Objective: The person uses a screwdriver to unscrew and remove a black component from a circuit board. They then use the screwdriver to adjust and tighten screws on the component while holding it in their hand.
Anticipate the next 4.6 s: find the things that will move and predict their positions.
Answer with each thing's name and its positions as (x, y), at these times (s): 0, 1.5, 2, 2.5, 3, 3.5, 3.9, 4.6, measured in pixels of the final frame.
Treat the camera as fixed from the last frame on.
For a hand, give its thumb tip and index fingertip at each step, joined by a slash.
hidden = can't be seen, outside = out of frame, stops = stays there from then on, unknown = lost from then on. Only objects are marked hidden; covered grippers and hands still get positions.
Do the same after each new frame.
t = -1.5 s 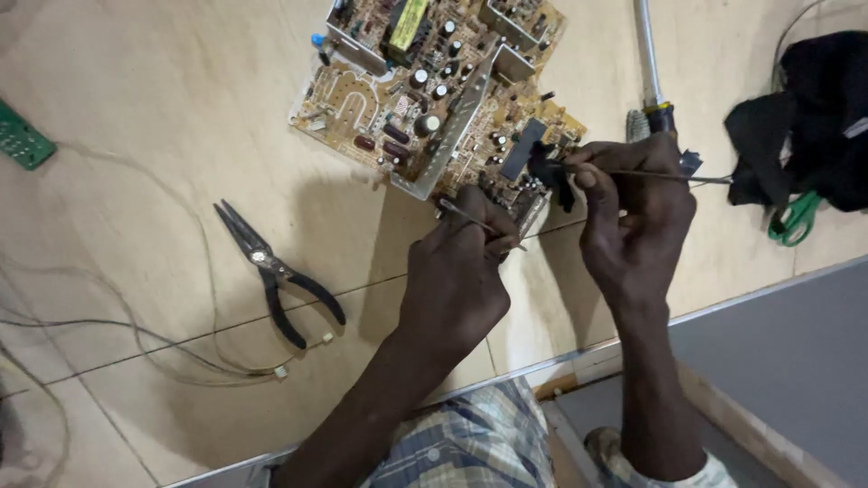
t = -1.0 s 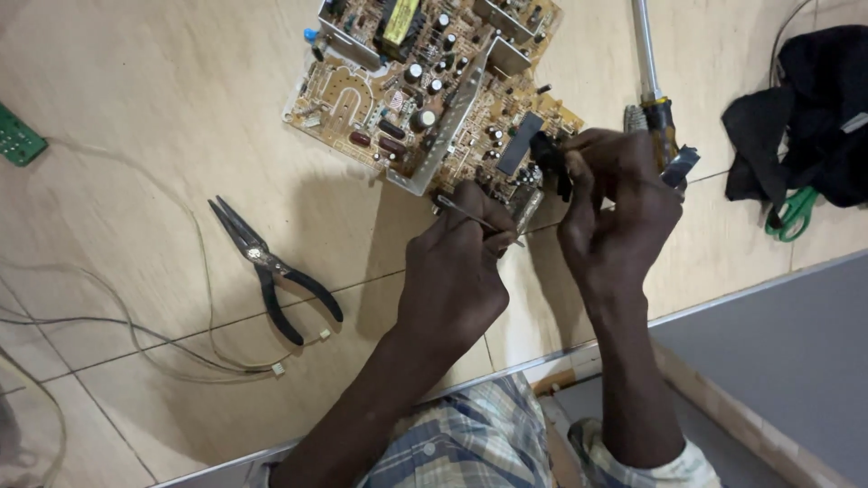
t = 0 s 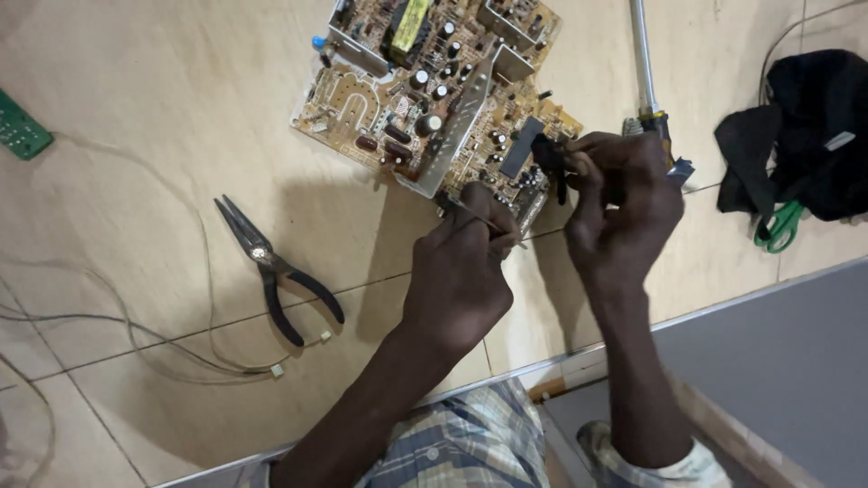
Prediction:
small black cloth strip: (549, 161) (545, 168) (540, 172) (540, 172) (538, 161) (542, 164) (580, 227) (598, 360)
long thin metal tool: (570, 156) hidden (694, 168) (589, 180) (565, 158) (599, 163) (629, 179) (633, 225)
short thin metal tool: (484, 221) (481, 216) (485, 220) (478, 216) (471, 237) (438, 282) (387, 341) (360, 422)
left hand: (490, 249)/(503, 241) (491, 244)/(502, 236) (488, 242)/(497, 234) (502, 234)/(503, 232) (503, 248)/(503, 244) (473, 278)/(455, 283) (416, 336)/(412, 340) (387, 411)/(384, 420)
right hand: (589, 149)/(589, 161) (579, 152)/(574, 156) (637, 158)/(646, 159) (545, 231)/(567, 244) (537, 179)/(546, 195) (586, 173)/(570, 199) (595, 206)/(620, 257) (617, 336)/(616, 371)

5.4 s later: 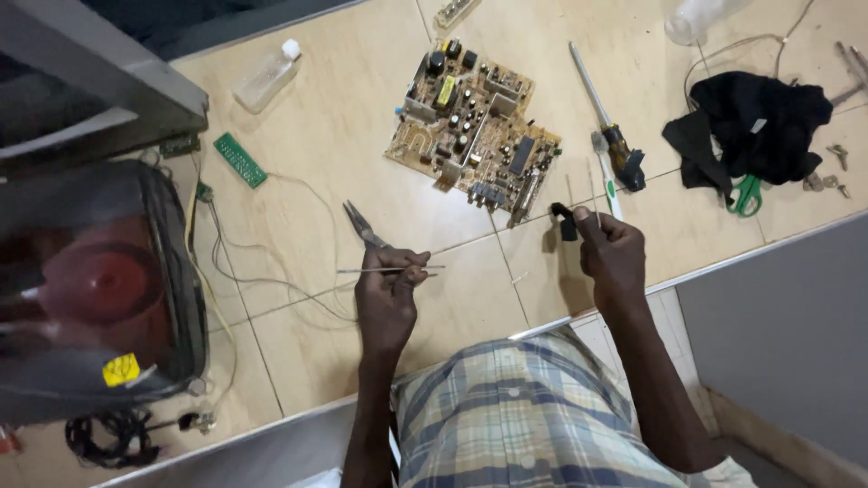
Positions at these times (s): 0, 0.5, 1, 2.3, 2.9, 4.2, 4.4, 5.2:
small black cloth strip: (564, 221) (549, 226) (546, 208) (534, 205) (535, 203) (549, 198) (535, 215) (544, 206)
long thin metal tool: (594, 201) (566, 200) hidden (590, 211) (582, 208) (604, 211) (588, 224) (593, 235)
short thin metal tool: (391, 270) (414, 245) (444, 239) (500, 166) (506, 169) stops
left hand: (414, 262)/(409, 266) (440, 238)/(431, 242) (464, 237)/(458, 238) (524, 164)/(516, 165) (529, 157)/(522, 162) (529, 158)/(525, 162) stops
right hand: (581, 211)/(575, 234) (559, 206)/(559, 228) (603, 198)/(572, 210) (564, 200)/(574, 201) (555, 198)/(566, 204) (569, 198)/(584, 207) (550, 215)/(565, 220) (557, 221)/(578, 233)

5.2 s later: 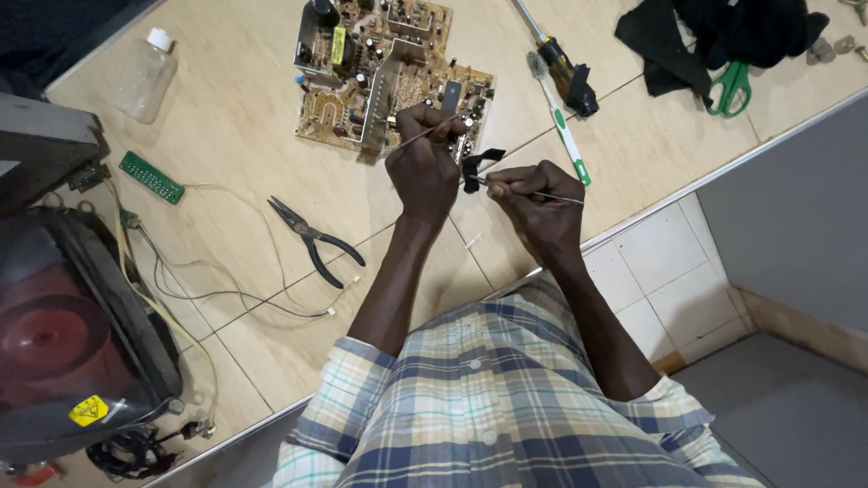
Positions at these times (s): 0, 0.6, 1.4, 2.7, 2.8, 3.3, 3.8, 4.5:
small black cloth strip: (473, 168) (471, 171) (468, 179) (467, 191) (471, 179) (474, 186) (467, 183) (464, 187)
long thin metal tool: (532, 192) (530, 183) (526, 183) (467, 194) (473, 187) (480, 185) (467, 188) (465, 188)
right hand: (488, 184)/(514, 193) (485, 174)/(512, 182) (495, 177)/(524, 183) (482, 193)/(480, 192) (487, 181)/(485, 182) (494, 182)/(491, 180) (484, 188)/(476, 185) (485, 189)/(475, 188)

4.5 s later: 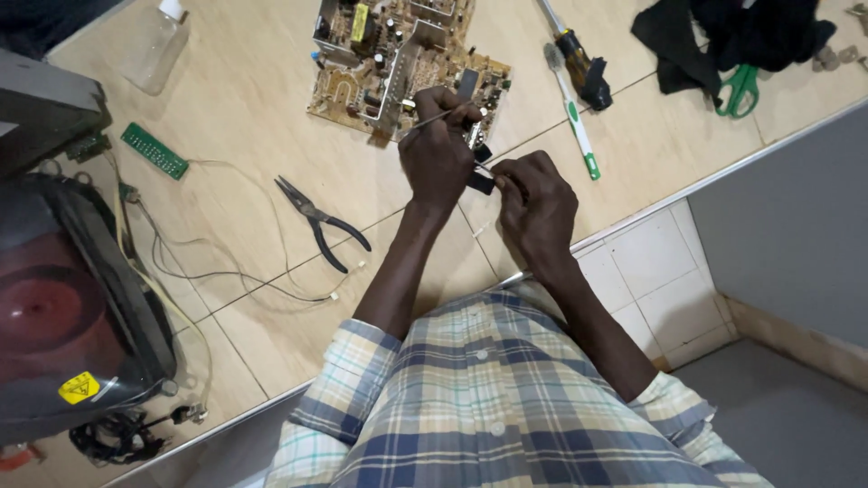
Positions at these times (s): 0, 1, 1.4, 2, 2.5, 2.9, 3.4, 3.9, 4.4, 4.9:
small black cloth strip: (480, 174) (482, 174) (478, 169) (489, 136) (525, 177) (505, 192) (499, 193) (484, 173) (467, 151) (472, 114)
long thin metal tool: (487, 171) (487, 162) (496, 157) (511, 181) (523, 199) (532, 213) (476, 212) (415, 203) stops
short thin metal tool: (437, 118) (435, 117) (431, 115) (436, 112) (412, 128) (397, 199) (405, 194) (397, 154) stops
left hand: (457, 105)/(457, 106) (460, 103)/(454, 105) (456, 101)/(451, 102) (464, 99)/(460, 103) (448, 114)/(449, 115) (414, 209)/(413, 210) (402, 206)/(401, 221) (478, 198)/(441, 158) (470, 161)/(451, 115) (462, 157)/(450, 111)
right hand: (503, 176)/(493, 174) (507, 169)/(502, 172) (501, 168)/(509, 154) (489, 130)/(491, 124) (529, 178)/(533, 177) (504, 185)/(501, 172) (532, 173)/(534, 152) (488, 202)/(485, 192) (461, 143)/(464, 141) (474, 91)/(482, 103)

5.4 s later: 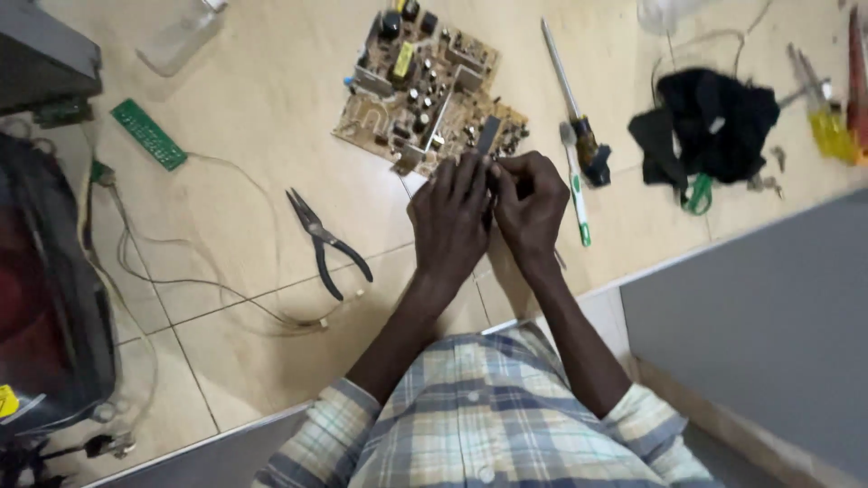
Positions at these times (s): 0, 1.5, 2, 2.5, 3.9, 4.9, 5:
small black cloth strip: (492, 179) (496, 186) (505, 174) (497, 212) (476, 215) (491, 207) (489, 207)
left hand: (487, 200)/(487, 161) (487, 198)/(487, 157) (489, 198)/(489, 158) (485, 198)/(483, 161) (461, 206)/(461, 200) (484, 212)/(479, 202) (484, 215)/(483, 202)
right hand: (492, 166)/(499, 164) (496, 179)/(506, 185) (511, 152)/(521, 165) (513, 201)/(518, 203) (490, 211)/(485, 216) (495, 214)/(488, 205) (493, 216)/(487, 206)

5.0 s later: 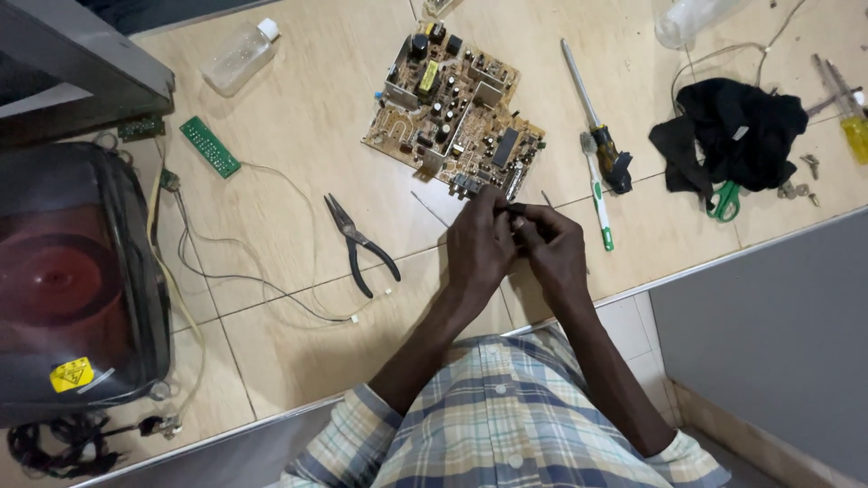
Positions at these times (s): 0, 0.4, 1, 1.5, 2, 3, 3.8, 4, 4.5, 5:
brown circuit board: (454, 115) (454, 115) (457, 124) (458, 126) (458, 127) (452, 132) (450, 136) (445, 137) (432, 146) (433, 145)
small black cloth strip: (511, 211) (512, 215) (500, 223) (499, 225) (499, 225) (473, 225) (460, 252) (459, 254) (422, 251) (441, 243)
left hand: (506, 218)/(505, 205) (505, 214)/(499, 209) (487, 223)/(481, 217) (487, 229)/(482, 224) (482, 220)/(491, 234) (470, 234)/(461, 225) (457, 250)/(461, 267) (463, 262)/(459, 276) (432, 261)/(430, 274) (441, 256)/(438, 256)
right hand: (515, 218)/(509, 209) (511, 222)/(510, 215) (522, 213)/(523, 199) (505, 192)/(504, 177) (509, 192)/(501, 187) (489, 196)/(482, 200) (488, 199)/(482, 203) stops

